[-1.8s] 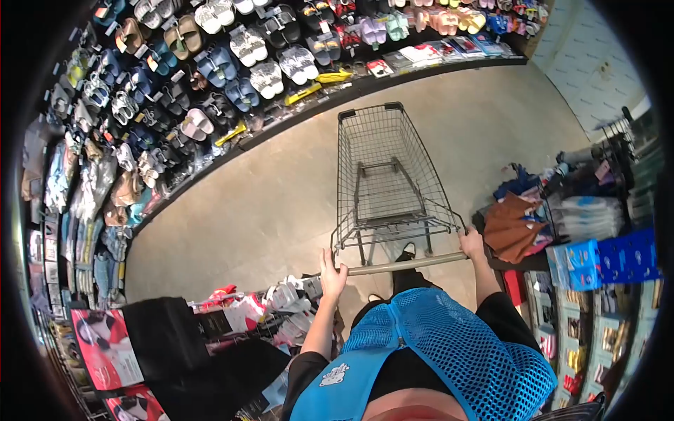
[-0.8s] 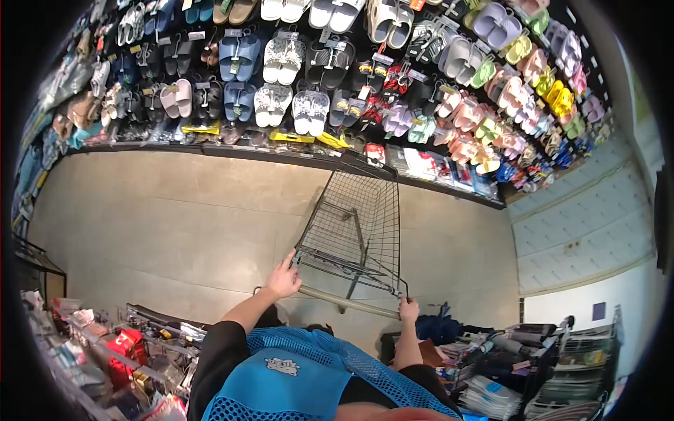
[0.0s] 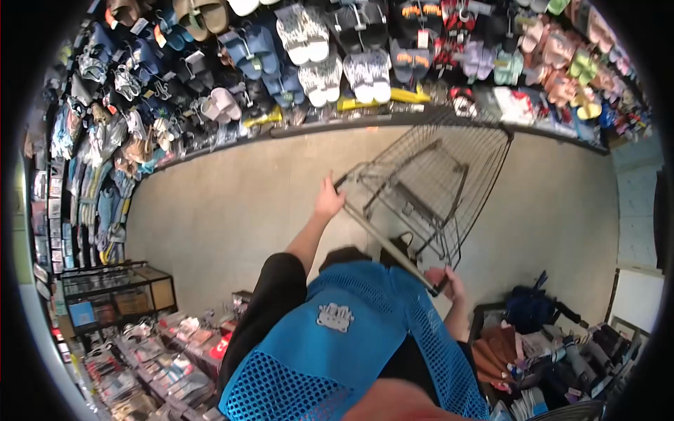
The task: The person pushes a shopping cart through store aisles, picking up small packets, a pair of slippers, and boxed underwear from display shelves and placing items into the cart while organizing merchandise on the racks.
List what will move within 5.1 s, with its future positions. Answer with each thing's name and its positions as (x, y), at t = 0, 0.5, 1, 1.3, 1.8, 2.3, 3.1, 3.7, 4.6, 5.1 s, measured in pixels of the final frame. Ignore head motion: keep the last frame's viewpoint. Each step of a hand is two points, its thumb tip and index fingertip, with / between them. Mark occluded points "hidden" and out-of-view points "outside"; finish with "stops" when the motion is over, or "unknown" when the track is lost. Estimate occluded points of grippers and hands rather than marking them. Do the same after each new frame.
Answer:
wire shopping cart: (427, 195) (438, 167) (455, 155) (458, 152) (461, 157) (441, 153) (443, 159) (448, 168) (394, 203) (388, 260)
pair of blue slippers: (251, 51) (251, 51) (251, 51) (252, 50) (240, 64) (296, 86) (484, 139) (462, 172) outside outside
left hand: (345, 193)/(335, 175) (359, 160)/(345, 157) (268, 66)/(262, 72) (244, 54)/(250, 59) (234, 71)/(238, 69) (282, 87)/(287, 86) (484, 124)/(484, 136) (446, 153)/(446, 153) (362, 120)/(360, 117) (381, 162)/(384, 158)
right hand: (447, 264)/(434, 269) (452, 246)/(436, 249) (451, 243)/(447, 249) (438, 236)/(440, 246) (437, 238)/(439, 245) (431, 226)/(424, 234) (399, 226)/(399, 231) (375, 224)/(376, 229) (314, 238)/(317, 245) (295, 258)/(295, 258)

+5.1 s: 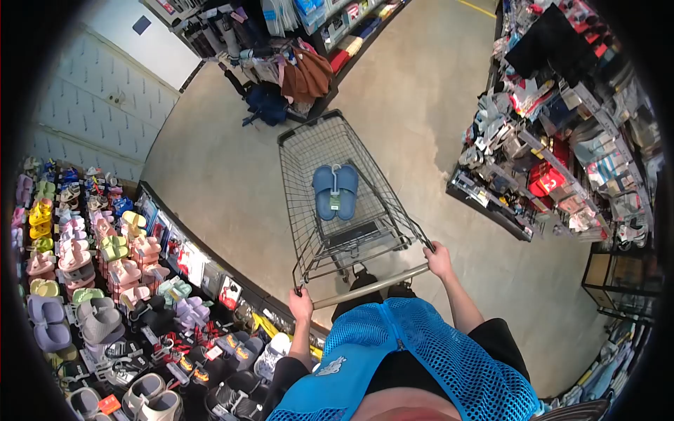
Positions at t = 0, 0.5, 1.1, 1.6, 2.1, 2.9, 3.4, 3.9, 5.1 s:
wire shopping cart: (342, 205) (367, 152) (395, 89) (403, 62) (409, 39) (411, 32) (420, 18) stops
small blue packet: hidden hidden (306, 1) (306, 1) (306, 1) outside (302, 0) outside outside
small blue packet: hidden hidden outside outside outside outside outside outside (341, 52)
left hand: (304, 289)/(301, 291) (307, 211)/(305, 213) (341, 127)/(334, 127) (357, 84)/(352, 83) (357, 46)/(355, 45) (318, 6)/(308, 12) (310, 6)/(301, 13) (307, 7)/(303, 12) outside
right hand: (426, 248)/(428, 248) (436, 215)/(438, 219) (456, 145)/(456, 151) (462, 107)/(463, 113) (448, 85)/(450, 93) (427, 55)/(431, 60) (433, 41)/(434, 44) (438, 33)/(435, 35) (437, 37)/(435, 40)

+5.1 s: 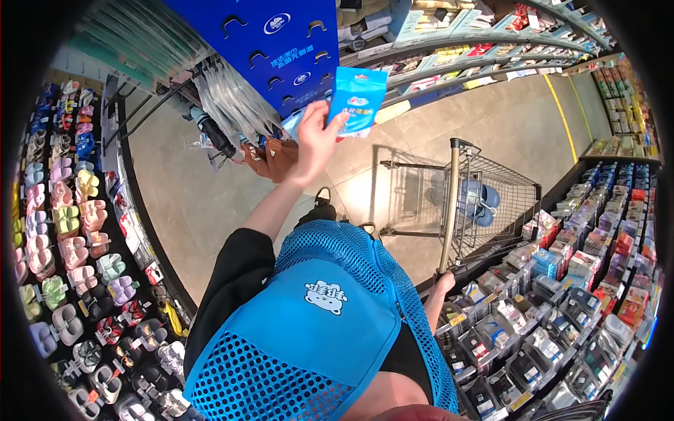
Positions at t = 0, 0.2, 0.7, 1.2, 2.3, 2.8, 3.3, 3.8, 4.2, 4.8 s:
wire shopping cart: (484, 205) (487, 206) (479, 216) (468, 209) (476, 223) (499, 212) (508, 231) (506, 215) (517, 217) (522, 214)
small blue packet: (356, 101) (391, 151) (362, 193) (353, 177) (347, 173) (367, 202) (464, 215) (491, 210) (482, 214) (503, 238)
small blue packet: (348, 145) (349, 149) (355, 162) (355, 162) (347, 161) (383, 184) (501, 209) (514, 209) (520, 208) hidden
left hand: (345, 117)/(336, 108) (375, 167)/(374, 161) (354, 193)/(353, 189) (351, 179)/(346, 179) (348, 175)/(343, 176) (368, 203)/(364, 202) (463, 231)/(463, 216) (495, 212)/(486, 202) (496, 209)/(490, 206) (497, 189)/(492, 184)
right hand: (447, 269)/(442, 267) (450, 270)/(451, 268) (448, 280)/(454, 278) (464, 270)/(465, 274) (487, 251)/(489, 254) (486, 254)/(480, 260) (478, 252)/(474, 255) (474, 249)/(470, 253) (499, 239)/(493, 241) (508, 232)/(518, 241)

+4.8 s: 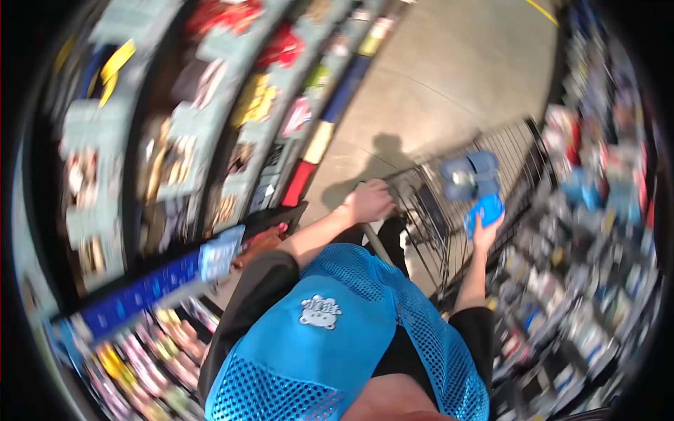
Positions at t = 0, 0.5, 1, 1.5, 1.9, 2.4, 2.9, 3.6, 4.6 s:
wire shopping cart: (463, 200) (463, 192) (476, 190) (481, 175) (505, 151) (525, 96) (524, 36) (535, 14) (561, 29)
small blue packet: (485, 214) (523, 34) stops
left hand: (391, 207)/(383, 204) (405, 181)/(398, 179) (402, 178)/(392, 174) (392, 164)/(381, 165) (418, 154)/(406, 152) (462, 99)/(445, 100) (489, 48)/(472, 53) (499, 10)/(487, 12) (551, 38)/(555, 38)
right hand: (477, 214)/(502, 213) (476, 261)/(491, 259) (449, 283)/(440, 284) (452, 270)/(443, 271) (503, 238)/(494, 241) (546, 192)/(550, 193) (474, 241)/(464, 240) (538, 175)/(530, 177) (527, 138)/(523, 144)

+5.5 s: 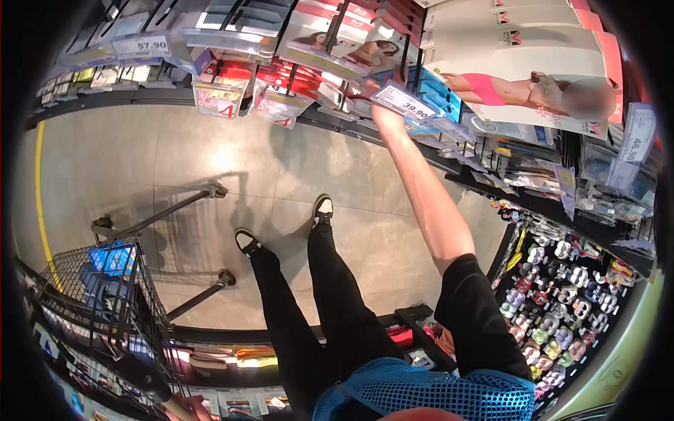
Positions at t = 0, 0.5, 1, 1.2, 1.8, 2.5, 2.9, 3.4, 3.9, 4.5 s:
wire shopping cart: (105, 305) (101, 319) (107, 324) (102, 334) (112, 334) (92, 350) (94, 381) outside stops
pink and white underwear box: (521, 93) (521, 93) (521, 93) (521, 93) (521, 93) (521, 93) (502, 70) (525, 110) (543, 93) (543, 93)
left hand: (198, 403)/(181, 402) (189, 400)/(176, 394) (190, 400)/(167, 387) (194, 399)/(180, 394) (183, 391)/(171, 387) (187, 394)/(173, 387) (187, 396)/(168, 386) (192, 399)/(171, 392) (192, 393)/(167, 383) (191, 391)/(175, 377)
right hand: (365, 88)/(396, 67) (332, 48)/(364, 35) (336, 58)/(339, 62) (332, 59)/(326, 67) (337, 59)/(333, 67) (417, 193)/(410, 187) (508, 105)/(482, 90) (506, 133)/(475, 129) (405, 295)/(407, 289) (408, 317)/(401, 312)

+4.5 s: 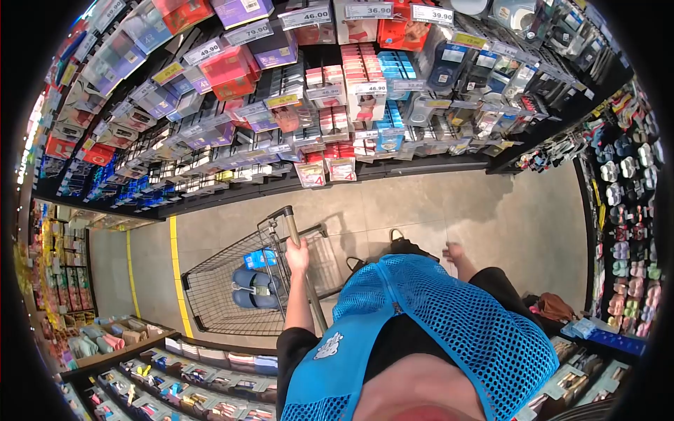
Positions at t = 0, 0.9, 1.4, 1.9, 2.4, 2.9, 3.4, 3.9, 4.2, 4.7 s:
wire shopping cart: (251, 284) (263, 292) (256, 292) (252, 286) (261, 267) (259, 271) (252, 274) (263, 267) (266, 283) (270, 285)
left hand: (303, 238)/(297, 242) (318, 274)/(308, 282) (318, 266)/(310, 274) (316, 254)/(311, 260) (314, 244)/(307, 252) (313, 244)/(308, 253) (313, 244)/(307, 254) (305, 274)/(294, 276) (318, 331)/(319, 336) (326, 315)/(334, 323)
right hand: (445, 242)/(444, 245) (443, 227)/(442, 231) (429, 205)/(429, 207) (404, 141)/(402, 141) (374, 107)/(380, 97) (385, 126)/(390, 122) (458, 255)/(460, 259) (449, 198)/(450, 203) (427, 188)/(429, 193) (310, 195)/(302, 188)

